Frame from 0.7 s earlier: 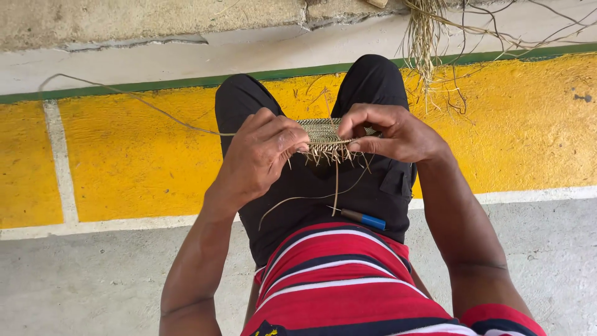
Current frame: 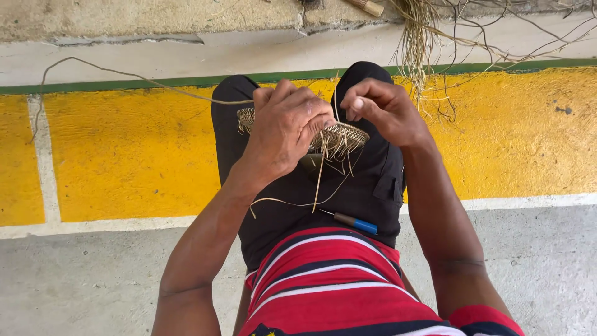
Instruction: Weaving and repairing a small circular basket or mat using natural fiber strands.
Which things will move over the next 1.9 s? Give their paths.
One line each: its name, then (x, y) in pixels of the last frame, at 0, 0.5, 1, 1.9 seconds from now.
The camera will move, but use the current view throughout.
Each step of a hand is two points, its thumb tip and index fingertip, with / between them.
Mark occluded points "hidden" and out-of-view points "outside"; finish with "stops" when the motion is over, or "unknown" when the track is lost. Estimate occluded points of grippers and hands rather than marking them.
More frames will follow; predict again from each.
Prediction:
left hand: (331, 122)/(329, 113) (334, 126)/(333, 119) (329, 111)/(337, 102) (318, 113)/(340, 100)
right hand: (355, 105)/(348, 100) (359, 98)/(363, 113) (350, 119)/(354, 110) (342, 114)/(351, 110)

